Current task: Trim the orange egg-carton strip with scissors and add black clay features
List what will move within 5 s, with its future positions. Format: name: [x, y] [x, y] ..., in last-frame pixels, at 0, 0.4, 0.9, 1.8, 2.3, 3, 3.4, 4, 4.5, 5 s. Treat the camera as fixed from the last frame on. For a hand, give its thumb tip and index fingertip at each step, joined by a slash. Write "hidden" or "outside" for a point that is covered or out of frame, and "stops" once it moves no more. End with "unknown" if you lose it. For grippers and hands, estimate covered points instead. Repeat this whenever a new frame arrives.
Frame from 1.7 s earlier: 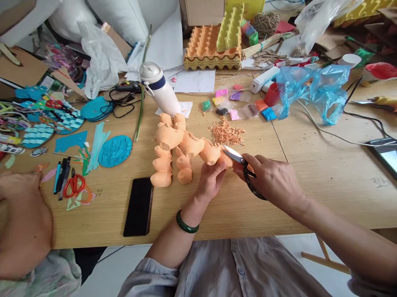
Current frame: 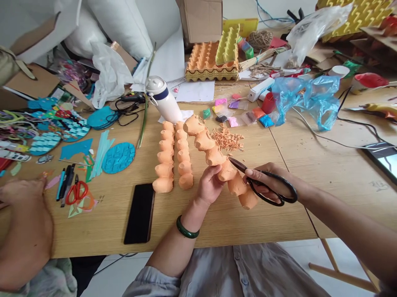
orange egg-carton strip: [221, 163] [221, 164] [222, 166] [223, 171] [224, 173] [231, 181] [225, 178] [213, 167] [215, 170] [217, 169]
black-handled scissors: [252, 176] [259, 178] [261, 182] [254, 168] [273, 176] [278, 182] [272, 181] [241, 169] [253, 172] [256, 170]
left hand: [221, 164]/[223, 160] [222, 164]/[223, 164] [225, 166]/[227, 166] [227, 168]/[229, 172] [225, 171]/[233, 166] [232, 177]/[230, 183] [225, 178]/[230, 173] [213, 159]/[214, 152] [215, 167]/[215, 151] [218, 167]/[218, 159]
right hand: [243, 170]/[253, 186] [243, 179]/[249, 182] [248, 181]/[257, 189] [251, 169]/[249, 160] [260, 188]/[264, 190] [266, 193]/[277, 196] [259, 186]/[270, 187] [238, 168]/[241, 167] [235, 172]/[246, 178] [237, 171]/[250, 178]

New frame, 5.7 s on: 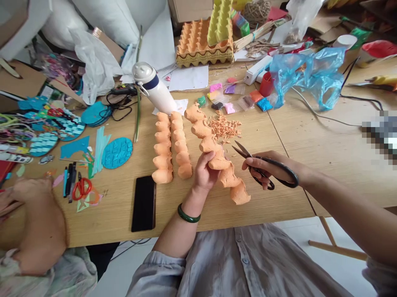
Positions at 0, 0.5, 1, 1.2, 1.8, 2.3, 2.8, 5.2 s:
black-handled scissors: [257, 163] [254, 170] [250, 171] [250, 169] [249, 166] [252, 171] [244, 169] [251, 148]
left hand: [214, 151]/[216, 149] [222, 154]/[223, 146] [221, 154]/[223, 143] [221, 154]/[223, 142] [223, 156]/[223, 146] [221, 154]/[222, 147] [221, 153]/[221, 145] [198, 142]/[214, 145]
right hand: [243, 160]/[245, 171] [238, 155]/[252, 179] [236, 159]/[246, 180] [236, 157]/[247, 179] [236, 148]/[244, 176] [234, 153]/[248, 179] [227, 152]/[239, 174] [239, 147]/[241, 149]

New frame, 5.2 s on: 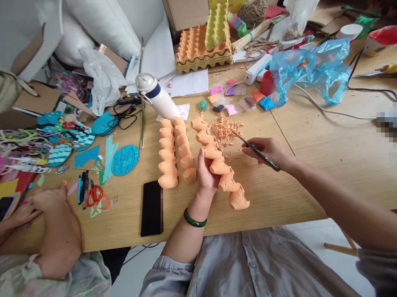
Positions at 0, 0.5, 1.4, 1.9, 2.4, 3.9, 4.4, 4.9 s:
orange egg-carton strip: [216, 159] [217, 158] [217, 161] [218, 160] [217, 160] [218, 159] [216, 163] [208, 163]
black-handled scissors: [254, 149] [236, 152] [236, 152] [234, 156] [232, 160] [249, 159] [248, 160] [240, 155]
left hand: [201, 146]/[217, 148] [206, 144]/[219, 144] [203, 145]/[218, 154] [206, 145]/[222, 145] [206, 145]/[222, 147] [217, 149]/[216, 149] [210, 148]/[216, 147] [201, 146]/[215, 146]
right hand: [242, 149]/[244, 151] [235, 155]/[230, 145] [233, 154]/[230, 143] [231, 156]/[225, 148] [230, 158]/[228, 156] [235, 159]/[253, 166] [235, 161]/[246, 169] [234, 155]/[232, 152]

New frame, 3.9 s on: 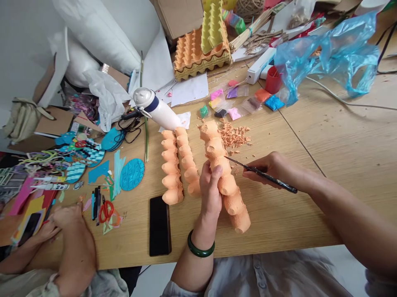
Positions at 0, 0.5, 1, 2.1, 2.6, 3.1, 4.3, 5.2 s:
orange egg-carton strip: [223, 174] [220, 179] [212, 179] hidden [225, 185] [213, 177] [228, 186] [231, 189]
black-handled scissors: [258, 172] [257, 173] [248, 166] [279, 172] [283, 173] [255, 162] [281, 171] [278, 172]
left hand: [220, 164]/[220, 162] [212, 164]/[219, 160] [202, 160]/[219, 159] unknown
right hand: [242, 174]/[263, 179] [242, 177]/[255, 183] [240, 168]/[239, 163] [265, 184]/[266, 185] [268, 183]/[277, 186] [246, 163]/[253, 164] [268, 183]/[266, 182] unknown

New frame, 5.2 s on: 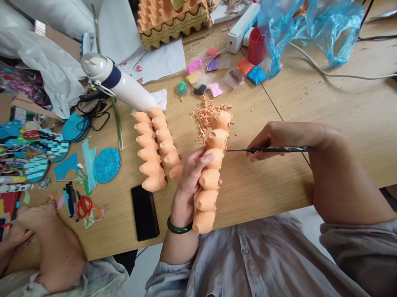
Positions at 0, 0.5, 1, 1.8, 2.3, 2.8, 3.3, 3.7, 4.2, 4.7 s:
orange egg-carton strip: [212, 168] [203, 163] [195, 158] [203, 156] [207, 157] [205, 154] [200, 158] [199, 158] [200, 161] [204, 159]
black-handled scissors: [257, 147] [255, 148] [246, 137] [241, 150] [236, 152] [228, 154] [225, 141] [217, 140] [221, 141] [221, 143]

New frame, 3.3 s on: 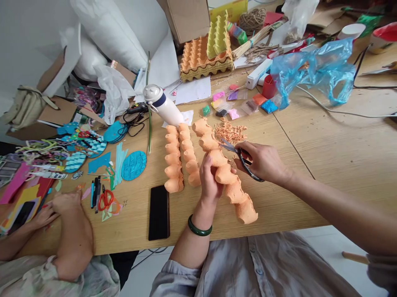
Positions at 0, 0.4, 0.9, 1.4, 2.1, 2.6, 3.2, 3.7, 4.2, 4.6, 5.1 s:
orange egg-carton strip: [221, 166] [220, 166] [220, 169] [223, 167] [231, 167] [232, 167] [232, 167] [236, 168] [225, 168] [228, 169] [236, 170]
black-handled scissors: [241, 155] [234, 154] [237, 155] [236, 157] [238, 157] [239, 157] [240, 155] [241, 159] [237, 159] [243, 156] [246, 161]
left hand: [209, 153]/[218, 156] [207, 152]/[225, 151] [209, 153]/[225, 157] [210, 155]/[223, 156] [219, 154]/[233, 152] [220, 153]/[233, 154] [224, 155]/[227, 153] [229, 156]/[231, 153] [207, 148]/[217, 146] [216, 153]/[219, 147] [213, 152]/[223, 147]
right hand: [238, 160]/[236, 152] [231, 156]/[229, 152] [231, 159]/[228, 148] [233, 158]/[230, 155] [239, 160]/[234, 156] [240, 161]/[239, 161] [238, 158]/[234, 151] [243, 160]/[239, 159] [233, 161]/[235, 157] [230, 157]/[234, 154] [236, 168]/[236, 164]

